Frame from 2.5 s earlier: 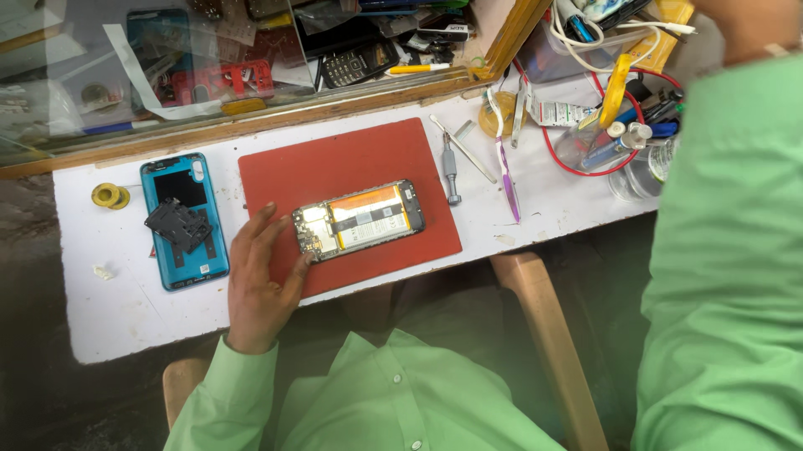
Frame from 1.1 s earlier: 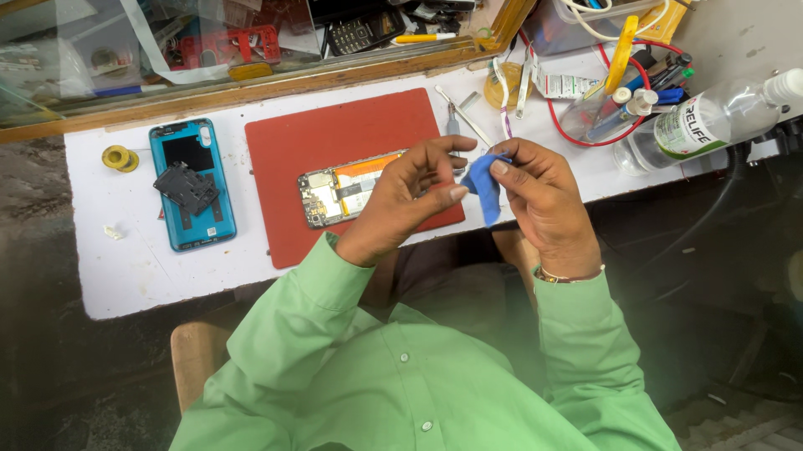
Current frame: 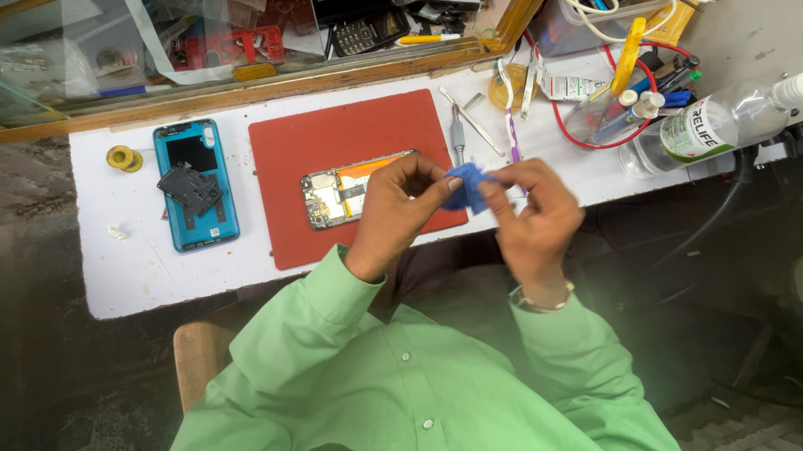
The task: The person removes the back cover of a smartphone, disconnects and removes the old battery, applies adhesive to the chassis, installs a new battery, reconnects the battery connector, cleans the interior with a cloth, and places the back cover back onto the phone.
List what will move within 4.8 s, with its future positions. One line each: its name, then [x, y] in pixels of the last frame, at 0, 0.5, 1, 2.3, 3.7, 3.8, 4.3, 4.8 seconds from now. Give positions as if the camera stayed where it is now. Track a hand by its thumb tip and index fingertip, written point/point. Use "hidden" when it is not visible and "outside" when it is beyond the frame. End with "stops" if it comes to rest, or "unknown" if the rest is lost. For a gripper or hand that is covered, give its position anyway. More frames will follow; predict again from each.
blue cleaning cloth: [467, 187] [457, 172] [466, 183] outside [687, 167] [540, 184] [422, 174] [412, 195]
left hand: [454, 184]/[447, 184] [438, 174]/[446, 174] [442, 173]/[455, 162] [388, 228]/[382, 208] [395, 230]/[393, 209] [427, 231]/[423, 203] [409, 174]/[409, 167] [400, 196]/[388, 164]
right hand: [483, 188]/[496, 176] [456, 208]/[453, 191] [472, 173]/[467, 162] outside [690, 167]/[704, 154] [549, 186]/[555, 169] [458, 172]/[456, 157] [431, 182]/[429, 174]

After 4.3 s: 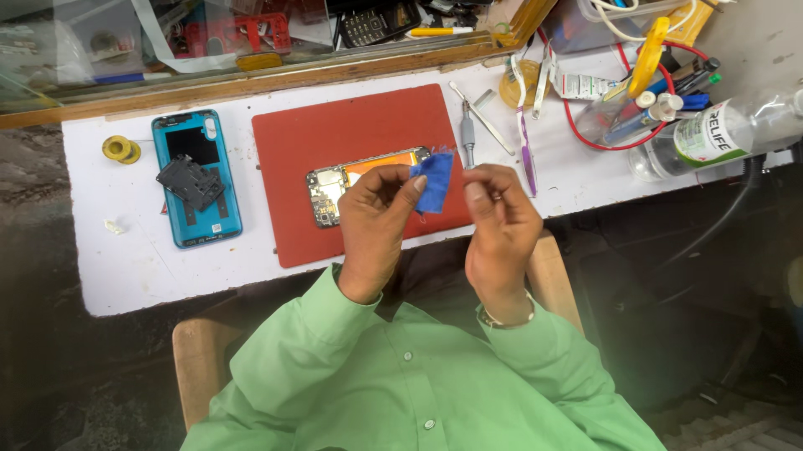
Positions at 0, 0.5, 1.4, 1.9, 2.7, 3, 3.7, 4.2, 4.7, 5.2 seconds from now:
blue cleaning cloth: [433, 182] [421, 202] [405, 216] [403, 214] [391, 205] [365, 211] [301, 223] [309, 219] stops
silver precision screwdriver: [467, 133] [467, 133] [467, 133] [467, 133] [467, 133] [467, 133] [492, 145] [424, 227] [371, 229] [370, 229]
left hand: [419, 182]/[419, 174] [410, 205]/[400, 172] [405, 206]/[395, 193] [400, 207]/[385, 189] [391, 223]/[369, 186] [370, 210]/[368, 201] [309, 219]/[310, 217] [316, 212]/[314, 216] stops
right hand: [470, 182]/[469, 167] [440, 189]/[438, 180] [425, 207]/[434, 197] [418, 207]/[410, 198] [417, 206]/[410, 201] [407, 207]/[401, 198] [481, 149]/[497, 140] [401, 229]/[404, 213] [353, 231]/[352, 213] [350, 231]/[351, 215]

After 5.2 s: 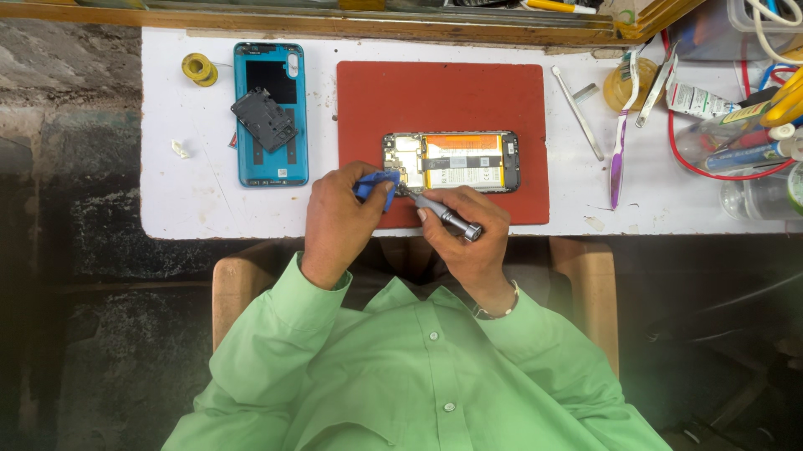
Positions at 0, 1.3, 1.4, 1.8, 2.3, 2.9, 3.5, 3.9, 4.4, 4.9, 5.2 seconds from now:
blue cleaning cloth: [379, 185] [378, 187] [376, 185] [377, 185] [377, 184] [256, 127] [253, 119] [357, 87] [384, 96] stops
silver precision screwdriver: [442, 213] [439, 213] [451, 210] [446, 212] [441, 211] [502, 203] [517, 204] [541, 189] [479, 107] [444, 94] [443, 90]
black motherboard cover plate: [263, 119] [263, 119] [263, 119] [263, 119] [263, 119] [263, 119] [288, 133] [383, 96] [388, 108] stops
left hand: [389, 182]/[384, 187] [388, 183]/[382, 186] [388, 181]/[382, 184] [388, 181]/[382, 184] [389, 181]/[383, 184] [267, 136]/[255, 122] [260, 115]/[248, 112] [364, 85]/[358, 85] [394, 94]/[381, 75] [393, 96]/[383, 90] [392, 96]/[382, 90]
right hand: [422, 210]/[427, 194] [422, 211]/[427, 192] [428, 205]/[431, 189] [426, 209]/[431, 191] [422, 207]/[427, 191] [485, 200]/[485, 187] [497, 201]/[499, 187] [519, 187]/[521, 171] [453, 117]/[454, 99] [417, 103]/[420, 87] [415, 100]/[416, 89]

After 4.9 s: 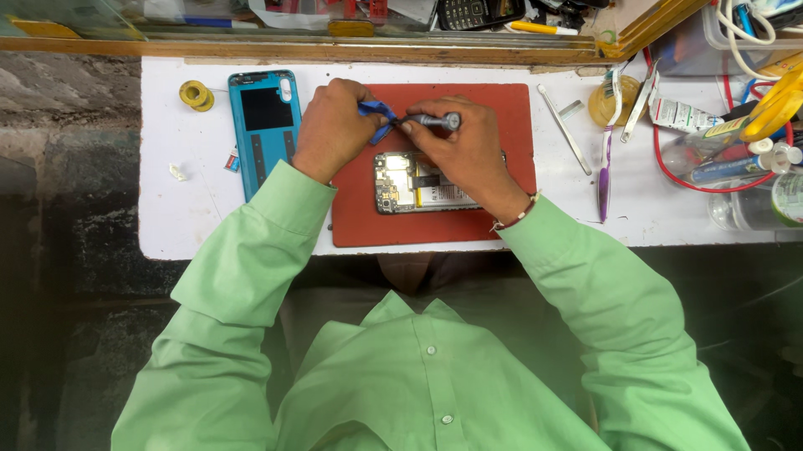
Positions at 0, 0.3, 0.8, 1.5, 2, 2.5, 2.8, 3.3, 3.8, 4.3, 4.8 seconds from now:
blue cleaning cloth: [378, 118] [377, 118] [354, 107] [171, 149] [189, 183] stops
silver precision screwdriver: [429, 120] [428, 117] [496, 80] [531, 119] [555, 146] stops
black motherboard cover plate: [377, 128] [375, 127] [371, 124] [371, 124] [361, 117] [508, 158] [507, 234] [526, 245] [525, 245] [525, 247] [432, 201]
left hand: [385, 118]/[374, 111] [384, 118]/[374, 112] [357, 111]/[355, 105] [158, 144]/[153, 136] [176, 160]/[165, 150] [211, 198]/[216, 198] [396, 215]/[404, 188] [398, 199]/[411, 166] [399, 198]/[410, 165] [375, 200]/[379, 160] [382, 219]/[372, 156]
right hand: [406, 125]/[409, 110] [405, 122]/[405, 111] [472, 86]/[475, 96] [479, 126]/[500, 119] [368, 132]/[391, 110] [514, 170]/[533, 170] [486, 235]/[522, 243] [495, 259]/[530, 253] [492, 262]/[528, 257] [503, 272]/[528, 249] [417, 243]/[441, 188]

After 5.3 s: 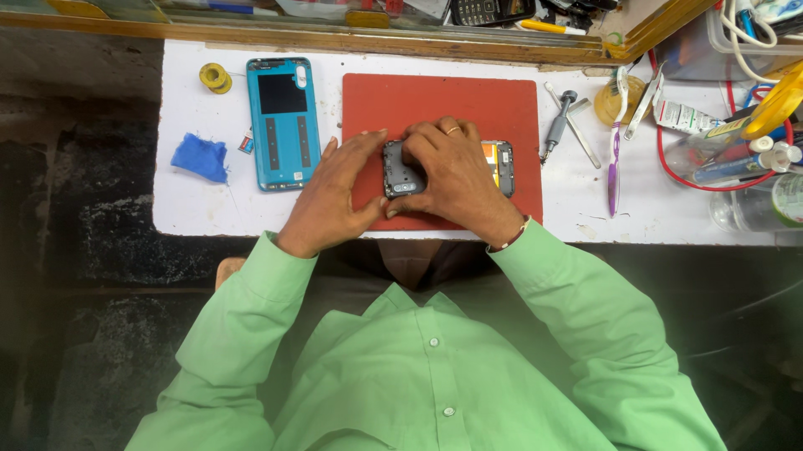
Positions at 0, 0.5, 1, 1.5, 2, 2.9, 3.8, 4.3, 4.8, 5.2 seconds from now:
left hand: [384, 207]/[383, 134] [396, 202]/[396, 154] [394, 190]/[396, 154] [395, 183]/[396, 158] [411, 162]/[408, 149] [405, 188]/[402, 165] [399, 212]/[410, 177] [405, 214]/[414, 189] [403, 211]/[414, 189] [408, 200]/[415, 160]
right hand: [391, 219]/[411, 160] [416, 202]/[414, 165] [418, 198]/[414, 170] [421, 190]/[415, 151] [421, 194]/[433, 118] [420, 148]/[427, 145] [444, 212]/[440, 130] [468, 218]/[483, 131] [487, 197]/[495, 137] [544, 132]/[571, 110]

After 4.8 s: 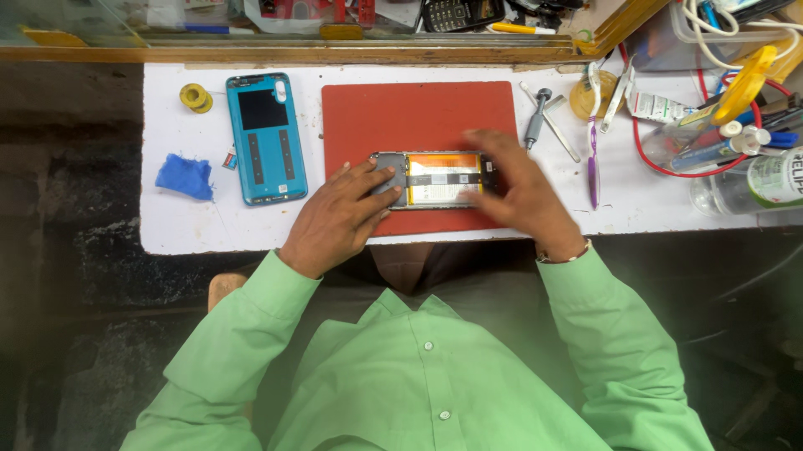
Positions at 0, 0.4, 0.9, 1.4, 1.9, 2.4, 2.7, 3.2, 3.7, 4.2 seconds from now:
silver precision screwdriver: [534, 121] [535, 120] [519, 97] [447, 102] [539, 87] [505, 113] [425, 115] [411, 96] [413, 86] [405, 86]
left hand: [387, 216]/[396, 194] [390, 205]/[394, 165] [411, 170]/[404, 128] [420, 129]/[421, 117] [374, 115]/[377, 114] [370, 106]/[379, 111] [384, 107]/[388, 115] [378, 110]/[384, 112] [393, 118]/[391, 110] [394, 115]/[390, 120]
right hand: [468, 197]/[470, 138] [522, 130]/[546, 108] [516, 100]/[528, 66] [445, 103]/[459, 95] [559, 72]/[549, 70] [483, 124]/[476, 120] [401, 132]/[405, 112] [387, 113]/[387, 103] [392, 102]/[396, 106] [393, 104]/[404, 115]

